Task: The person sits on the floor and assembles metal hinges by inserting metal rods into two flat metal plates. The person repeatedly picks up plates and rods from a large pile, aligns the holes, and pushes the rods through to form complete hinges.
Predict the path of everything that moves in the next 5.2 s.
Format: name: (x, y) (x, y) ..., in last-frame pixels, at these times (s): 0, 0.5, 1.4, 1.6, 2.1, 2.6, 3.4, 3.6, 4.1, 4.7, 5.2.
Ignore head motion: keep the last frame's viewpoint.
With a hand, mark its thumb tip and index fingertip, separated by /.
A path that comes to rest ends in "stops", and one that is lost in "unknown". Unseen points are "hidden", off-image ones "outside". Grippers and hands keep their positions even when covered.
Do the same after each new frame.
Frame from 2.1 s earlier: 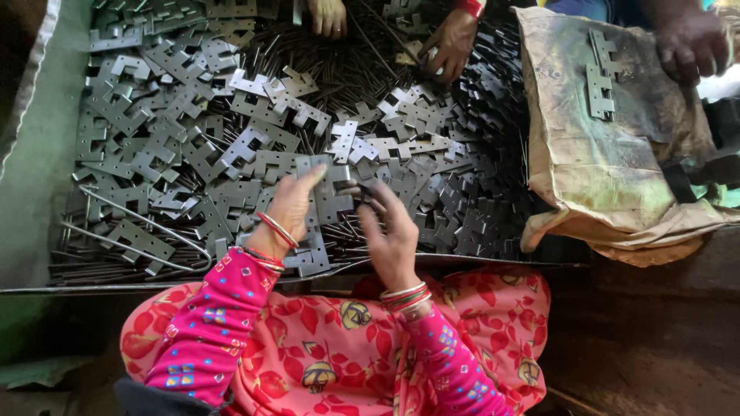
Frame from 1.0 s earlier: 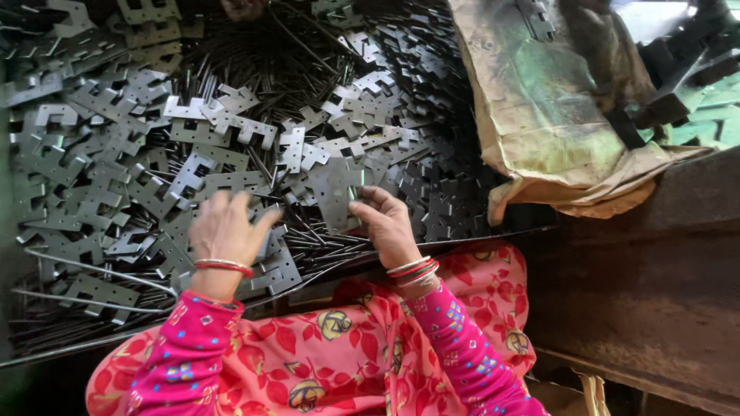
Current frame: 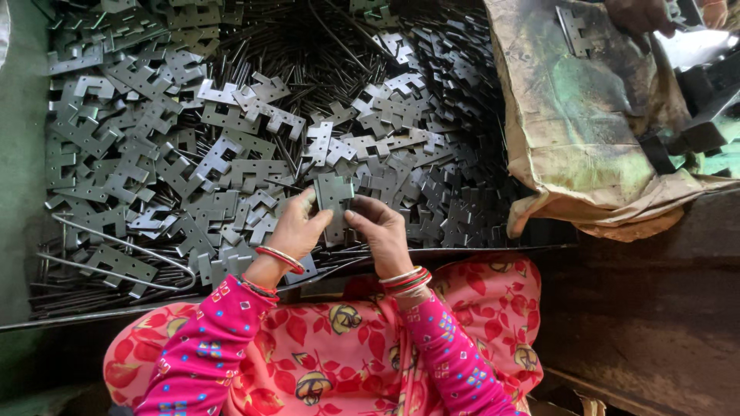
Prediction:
steel hinge with pin: (335, 206) (337, 210) (587, 93) (583, 109) (578, 109) (578, 109) hidden hidden hidden hidden hidden
double-notched steel hinge plate: hidden hidden (275, 208) (279, 206) (225, 155) (325, 225) (258, 191) (293, 196) (301, 206) (351, 200) (554, 123)
tabbed steel hinge plate: hidden hidden hidden hidden hidden (388, 188) (381, 191) (370, 183) (313, 208) (357, 201) (560, 125)
thin metal rod: hidden hidden hidden hidden hidden hidden (275, 189) (307, 195) hidden hidden hidden
left hand: (329, 212)/(332, 199) (332, 213)/(333, 198) (290, 242)/(284, 219) (287, 225)/(275, 216) (228, 180)/(229, 132) (321, 233)/(331, 224) (276, 175)/(283, 168) (303, 189)/(315, 180) (301, 183)/(320, 182) (286, 227)/(276, 222) (223, 151)/(229, 162)
right hand: (350, 215)/(350, 200) (349, 220)/(347, 203) (580, 100)/(603, 80) (587, 108)/(631, 94) (367, 190)/(377, 175) (384, 189)/(404, 172) (380, 196)/(399, 187) (372, 187)/(378, 187) (336, 201)/(333, 193) (358, 209)/(357, 200) (548, 132)/(557, 128)

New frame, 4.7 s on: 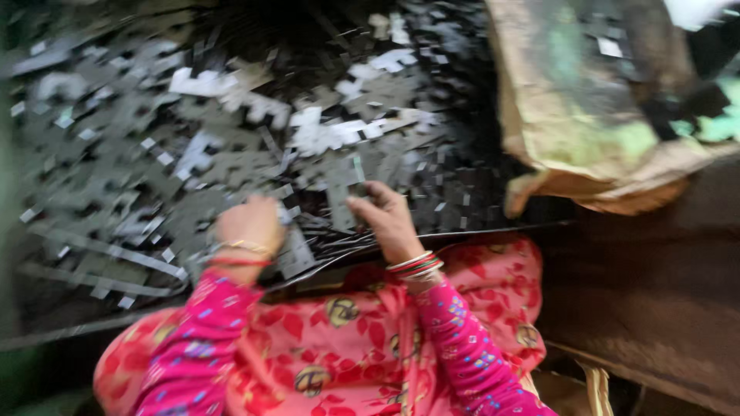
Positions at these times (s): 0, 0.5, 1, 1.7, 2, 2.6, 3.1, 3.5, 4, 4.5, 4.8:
double-notched steel hinge plate: (342, 192) (550, 97) (588, 101) (588, 101) (588, 101) hidden hidden hidden hidden hidden hidden
tabbed steel hinge plate: (349, 192) (555, 99) (594, 102) (594, 102) (594, 102) hidden hidden hidden hidden hidden hidden
double-notched steel hinge plate: hidden (209, 184) (268, 188) (323, 213) (273, 169) (302, 200) (313, 207) (352, 189) (578, 77) (571, 84) (571, 84)
tabbed steel hinge plate: hidden hidden hidden (401, 164) (405, 173) (363, 184) (323, 206) (358, 188) (585, 79) (577, 85) (577, 85)
left hand: (280, 223)/(270, 218) (205, 150)/(212, 161) (268, 168)/(284, 173) (323, 219)/(321, 220) (296, 182)/(290, 182) (304, 186)/(320, 185) (304, 178)/(328, 179) (268, 190)/(248, 186) (252, 152)/(241, 157) (308, 195)/(294, 168) (285, 177)/(279, 176)
right hand: (351, 200)/(351, 191) (544, 107)/(553, 102) (491, 128)/(499, 124) (401, 159)/(406, 157) (430, 155)/(429, 156) (360, 182)/(364, 164) (340, 201)/(340, 183) (363, 196)/(359, 182) (594, 78)/(600, 69) (491, 117)/(504, 106) (359, 175)/(377, 161)

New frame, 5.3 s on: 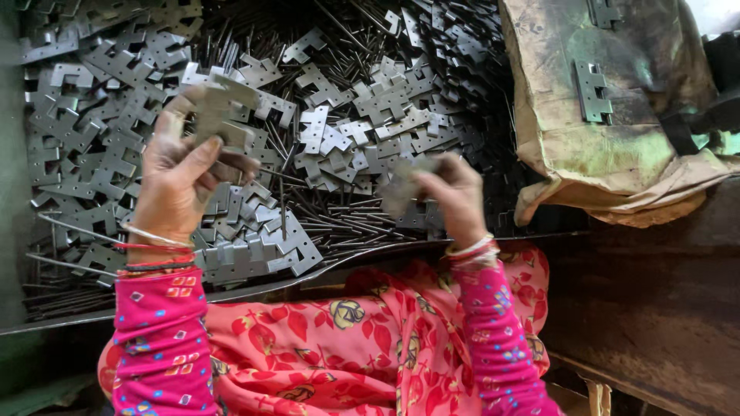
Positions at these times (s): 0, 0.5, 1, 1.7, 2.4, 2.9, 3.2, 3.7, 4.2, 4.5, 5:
double-notched steel hinge plate: (225, 121) (269, 159) (283, 190) (302, 176) (294, 169) (302, 184) (310, 199) (359, 192) (606, 76) (609, 80) hidden
tabbed steel hinge plate: (404, 185) (379, 210) (379, 210) (376, 210) (385, 208) (374, 183) (323, 200) (366, 192) (615, 78) (618, 82) hidden
double-notched steel hinge plate: hidden hidden hidden hidden hidden hidden hidden hidden (267, 176) (273, 138) (211, 109)
left hand: (211, 137)/(209, 98) (286, 170)/(265, 171) (298, 206)/(271, 201) (316, 187)/(301, 177) (315, 172)/(304, 169) (313, 177)/(327, 167) (311, 176)/(333, 172) (279, 155)/(278, 152) (264, 165)/(250, 164) (283, 144)/(268, 143) (225, 141)/(235, 104)
right hand: (419, 174)/(423, 167) (366, 214)/(381, 208) (373, 214)/(384, 205) (371, 216)/(381, 207) (383, 207)/(387, 193) (373, 186)/(378, 167) (351, 179)/(355, 160) (372, 199)/(369, 189) (615, 75)/(626, 72) (532, 102)/(551, 92) (339, 148)/(341, 141)

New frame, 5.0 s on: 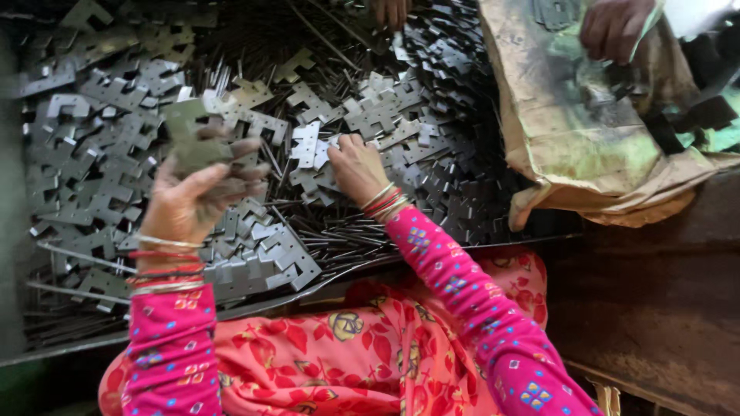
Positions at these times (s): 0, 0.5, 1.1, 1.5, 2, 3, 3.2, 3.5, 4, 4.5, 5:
double-notched steel hinge plate: (197, 139) (287, 181) (227, 167) (312, 201) (329, 209) (584, 57) (580, 72) (592, 76) hidden hidden hidden
tabbed steel hinge plate: (327, 153) (374, 166) (375, 182) (325, 207) (336, 208) (592, 58) (588, 73) (601, 77) hidden hidden hidden
thin metal rod: hidden hidden (246, 158) (311, 211) hidden hidden hidden hidden hidden hidden hidden
double-notched steel hinge plate: hidden hidden hidden hidden hidden (237, 183) (252, 170) (299, 189) (239, 133) (265, 155) (289, 170)
tabbed steel hinge plate: hidden hidden hidden hidden hidden hidden hidden hidden (323, 173) (368, 189) (393, 196)
left hand: (216, 165)/(225, 129) (290, 197)/(273, 190) (239, 144)/(251, 149) (302, 177)/(325, 177) (319, 179)/(339, 183) (233, 159)/(236, 150) (226, 156)/(233, 148) (299, 188)/(293, 184) (218, 166)/(230, 132) (290, 162)/(269, 149) (294, 177)/(282, 167)
right hand: (333, 163)/(334, 156) (382, 166)/(393, 167) (382, 185)/(384, 181) (334, 192)/(336, 182) (346, 219)/(340, 212) (593, 60)/(597, 60) (594, 75)/(621, 75) (442, 132)/(443, 122) (333, 192)/(339, 159) (378, 203)/(380, 198) (387, 206)/(395, 177)

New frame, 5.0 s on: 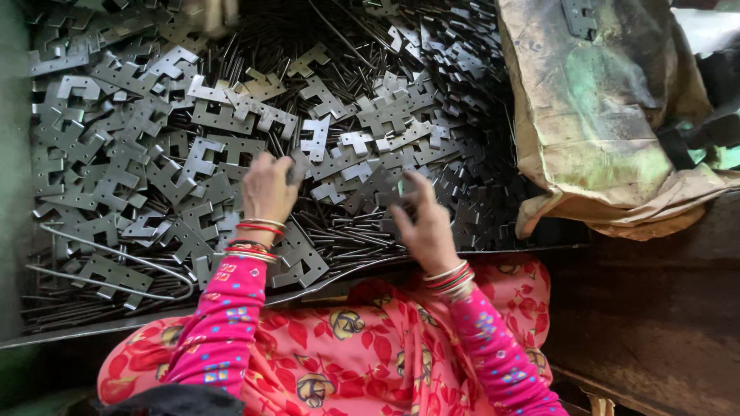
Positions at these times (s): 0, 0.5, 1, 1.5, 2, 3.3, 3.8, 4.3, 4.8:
double-notched steel hinge plate: (295, 169) (271, 170) (318, 203) (331, 210) (449, 142) hidden hidden hidden hidden
tabbed steel hinge plate: (400, 199) (391, 205) (330, 205) (340, 209) (456, 143) hidden hidden hidden hidden
double-notched steel hinge plate: hidden hidden hidden hidden hidden (279, 153) (280, 165) (290, 185) (321, 194)
tabbed steel hinge plate: hidden hidden hidden hidden hidden (368, 189) (390, 190) (360, 169) (330, 196)
left hand: (300, 176)/(289, 165) (269, 145)/(288, 151) (306, 174)/(332, 176) (302, 165)/(322, 179) (280, 225)/(255, 205) (301, 168)/(296, 168) (294, 169)/(290, 163) (299, 175)/(316, 166) (317, 174)/(342, 170)
right hand: (393, 209)/(403, 180) (395, 204)/(394, 200) (345, 197)/(347, 185) (355, 214)/(352, 203) (468, 158)/(476, 148) (365, 191)/(379, 166) (396, 202)/(398, 186) (370, 184)/(374, 168) (339, 209)/(336, 192)

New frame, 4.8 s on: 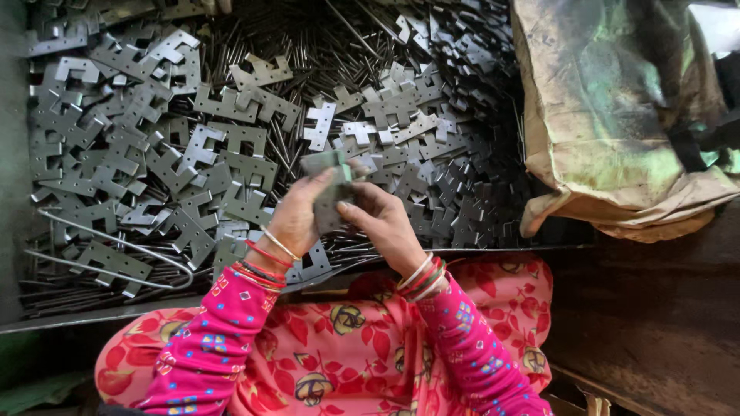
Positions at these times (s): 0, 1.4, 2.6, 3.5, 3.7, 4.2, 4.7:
double-notched steel hinge plate: (327, 188) (627, 87) hidden hidden hidden hidden hidden
tabbed steel hinge plate: (336, 191) (635, 88) hidden hidden hidden hidden hidden
double-notched steel hinge plate: hidden (244, 131) (305, 164) (317, 195) (317, 192) (333, 194) (336, 200)
tabbed steel hinge plate: hidden hidden (401, 168) (325, 195) (323, 192) (339, 192) (356, 203)
left hand: (324, 168)/(349, 165) (237, 159)/(244, 124) (324, 185)/(314, 183) (299, 158)/(340, 176) (320, 162)/(344, 175) (309, 166)/(354, 180) (324, 165)/(359, 189)
right hand: (345, 205)/(342, 187) (617, 87)/(659, 74) (421, 146)/(418, 143) (349, 165)/(351, 153) (351, 203)/(358, 189) (334, 215)/(343, 209) (358, 204)/(353, 205)

